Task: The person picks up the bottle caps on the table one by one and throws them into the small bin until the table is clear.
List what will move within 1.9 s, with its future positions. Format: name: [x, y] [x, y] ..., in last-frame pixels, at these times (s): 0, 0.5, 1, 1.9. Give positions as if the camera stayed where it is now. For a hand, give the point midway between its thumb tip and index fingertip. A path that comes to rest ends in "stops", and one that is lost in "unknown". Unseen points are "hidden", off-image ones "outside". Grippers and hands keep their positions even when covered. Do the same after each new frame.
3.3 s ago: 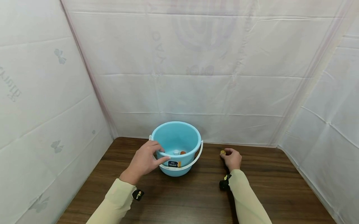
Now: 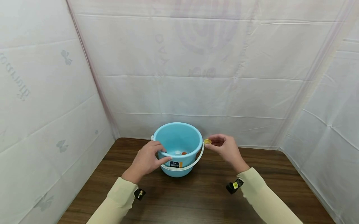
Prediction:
yellow bottle cap: [208, 142] [196, 140] [191, 139] hidden
right hand: [202, 143] [190, 141] [186, 140] [185, 137]

